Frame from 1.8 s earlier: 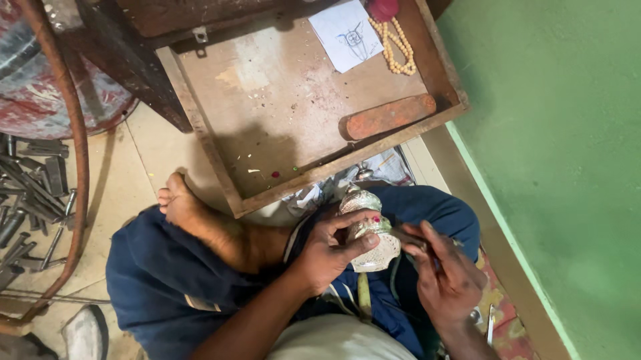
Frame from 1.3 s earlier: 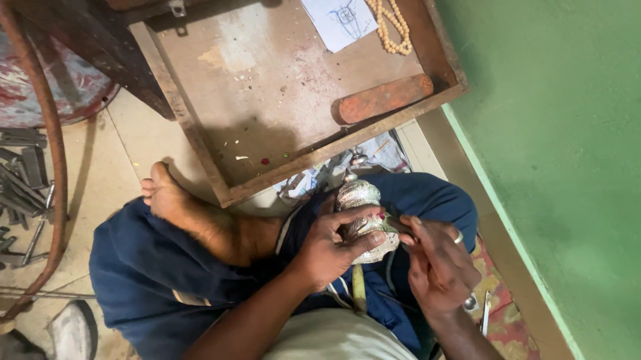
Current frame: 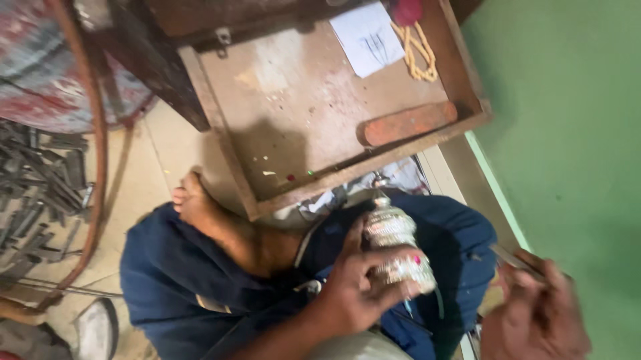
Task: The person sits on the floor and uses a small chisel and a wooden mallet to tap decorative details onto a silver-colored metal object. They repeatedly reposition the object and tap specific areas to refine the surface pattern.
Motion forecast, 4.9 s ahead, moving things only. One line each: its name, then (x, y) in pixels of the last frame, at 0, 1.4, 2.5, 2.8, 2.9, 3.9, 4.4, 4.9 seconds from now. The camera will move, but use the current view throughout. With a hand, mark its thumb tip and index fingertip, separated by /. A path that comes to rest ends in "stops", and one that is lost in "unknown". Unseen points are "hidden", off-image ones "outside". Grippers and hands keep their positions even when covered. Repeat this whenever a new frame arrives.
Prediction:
silver crown-shaped ornament with pink stone: (395, 248) (311, 113) (289, 122) (288, 120) (289, 121) (297, 122) stops
small steel chisel: (517, 263) (319, 155) (343, 133) (338, 134) (345, 130) (323, 144) (326, 150) (331, 149)
left hand: (416, 287)/(417, 251) (290, 157)/(336, 83) (312, 173)/(304, 123) (309, 172)/(304, 126) (307, 172)/(305, 131) (313, 170)/(310, 127) (307, 170)/(311, 126) (309, 171)/(314, 123)
right hand: (521, 276)/(535, 265) (321, 158)/(314, 136) (350, 137)/(361, 112) (342, 137)/(355, 113) (341, 138)/(353, 115) (327, 158)/(334, 138) (328, 170)/(332, 152) (331, 163)/(331, 145)

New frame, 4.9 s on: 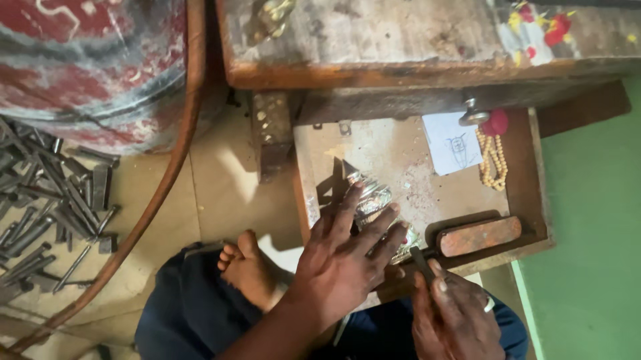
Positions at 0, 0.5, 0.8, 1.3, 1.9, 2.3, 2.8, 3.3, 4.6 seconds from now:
small steel chisel: (424, 266) (421, 266) (419, 259) (421, 259) (431, 266) (433, 262) (428, 263) (449, 264) (435, 243)
left hand: (381, 268)/(399, 224) (381, 257)/(403, 223) (382, 256)/(404, 223) (383, 255)/(405, 224) (382, 257)/(404, 224) (382, 261)/(403, 223) (385, 266)/(401, 224) (393, 275)/(398, 224) (387, 263)/(387, 227)
right hand: (414, 274)/(434, 271) (419, 271)/(434, 271) (419, 278)/(430, 274) (417, 279)/(429, 269) (427, 276)/(448, 271) (424, 275)/(438, 261) (425, 270)/(445, 264) (447, 276)/(470, 265) (446, 247)/(458, 229)

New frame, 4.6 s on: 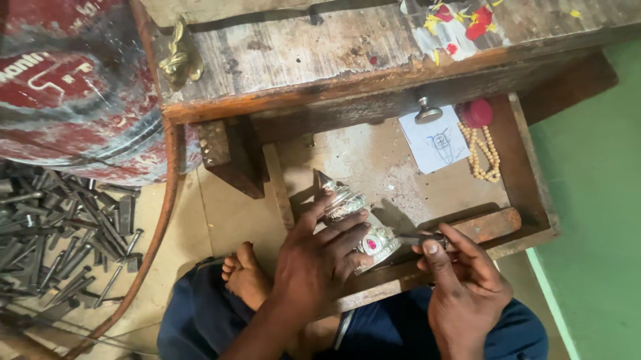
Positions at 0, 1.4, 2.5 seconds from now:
small steel chisel: (422, 241) (388, 228) (410, 234)
right hand: (432, 245)/(444, 226) (390, 229)/(393, 201) (421, 236)/(430, 213)

